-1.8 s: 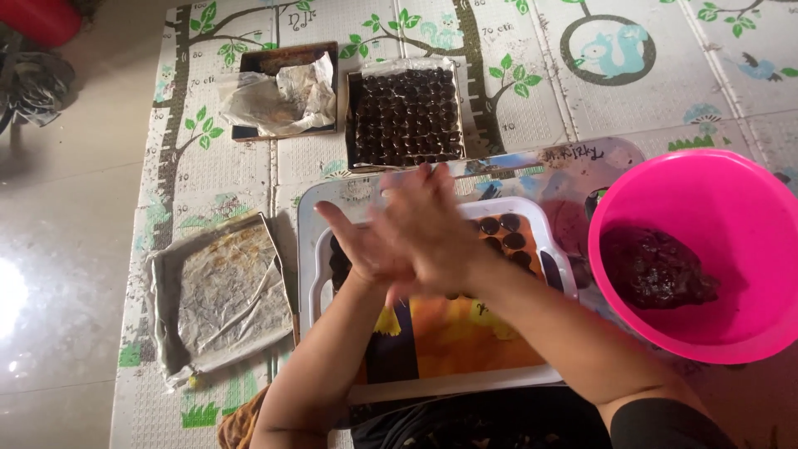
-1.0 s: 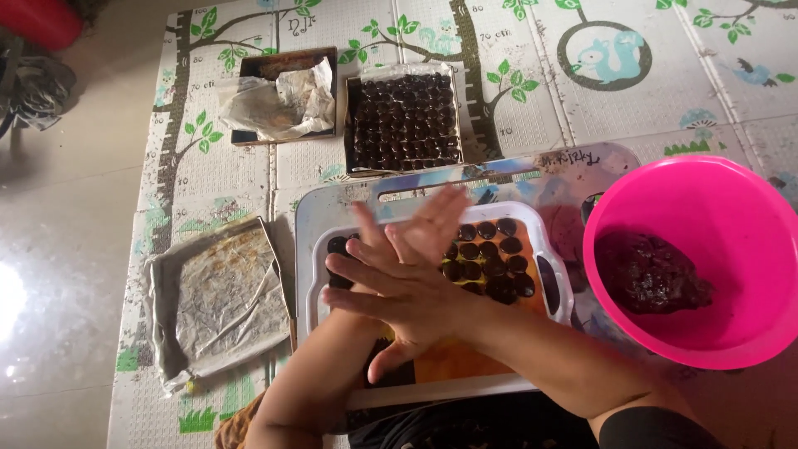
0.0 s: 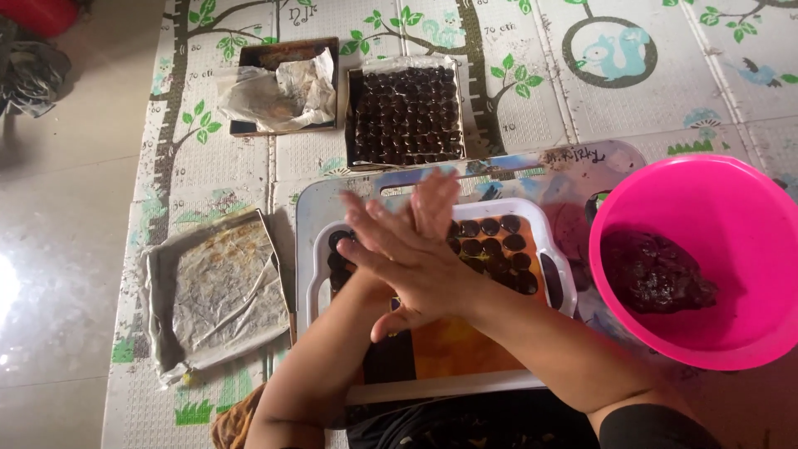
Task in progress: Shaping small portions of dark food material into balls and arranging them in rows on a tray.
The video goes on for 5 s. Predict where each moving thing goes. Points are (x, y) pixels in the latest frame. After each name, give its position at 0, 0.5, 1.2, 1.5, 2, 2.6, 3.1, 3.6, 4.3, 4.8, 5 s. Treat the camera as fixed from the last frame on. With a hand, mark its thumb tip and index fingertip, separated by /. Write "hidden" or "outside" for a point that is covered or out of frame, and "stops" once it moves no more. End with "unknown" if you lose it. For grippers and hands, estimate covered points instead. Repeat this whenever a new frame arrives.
left hand: (392, 181)/(412, 139) (448, 225)/(459, 184) (332, 188)/(395, 157) (425, 195)/(428, 182) (414, 186)/(428, 187) (420, 195)/(424, 187) (413, 192)/(420, 186) (408, 189)/(415, 179) (414, 195)/(414, 180) (402, 190)/(415, 180) (403, 189)/(417, 184)
right hand: (367, 343)/(337, 237) (373, 332)/(343, 232) (399, 224)/(384, 185) (409, 215)/(404, 159) (429, 209)/(412, 173) (434, 201)/(418, 176) (437, 197)/(422, 168) (436, 198)/(426, 168) stops

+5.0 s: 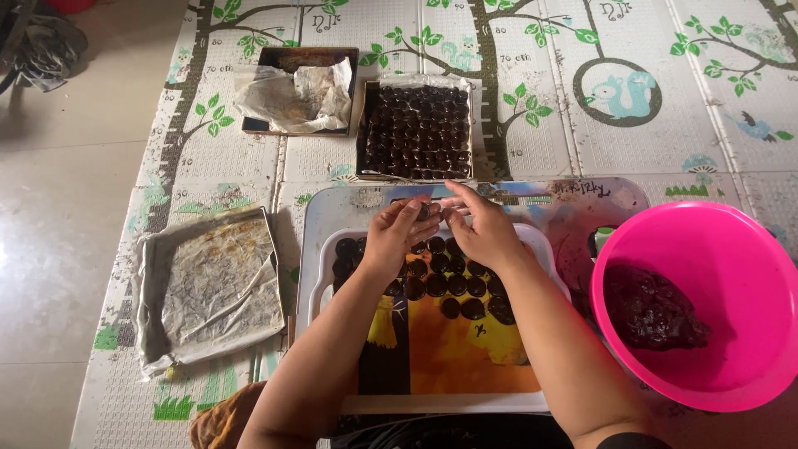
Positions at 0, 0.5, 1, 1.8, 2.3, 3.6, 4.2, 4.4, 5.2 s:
small dark dough ball: (421, 211) (423, 212) (428, 213) (433, 305) stops
small dark dough piece: hidden hidden hidden hidden hidden hidden hidden (664, 322) (689, 309)
left hand: (416, 204)/(429, 200) (430, 209)/(430, 203) (437, 226)/(419, 187) (411, 224)/(405, 179) (415, 221)/(407, 181) (418, 222)/(408, 184) (418, 222)/(410, 185) (418, 222)/(410, 185) (417, 222)/(403, 181)
right hand: (448, 212)/(444, 181) (449, 210)/(443, 183) (446, 210)/(439, 189) (428, 309)/(428, 295) (433, 315)/(443, 301) (653, 306)/(666, 276) (664, 338)/(665, 302) (663, 337)/(666, 313) (671, 321)/(671, 286)

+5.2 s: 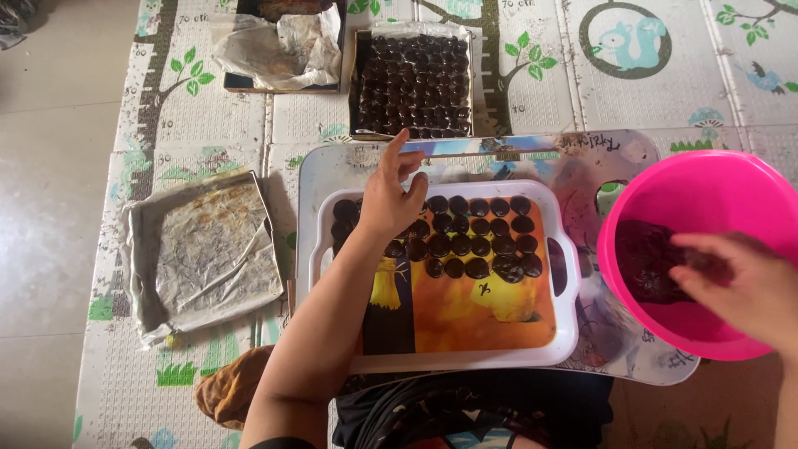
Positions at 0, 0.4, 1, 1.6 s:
small dark dough piece: (698, 261) (690, 272) (665, 264) (456, 157)
left hand: (420, 177)/(405, 133) (419, 176)/(405, 132) (422, 175)/(409, 133) (430, 177)/(434, 137)
right hand: (679, 273)/(680, 239) (675, 277)/(670, 260) (661, 266)/(668, 234) (463, 172)/(458, 144)

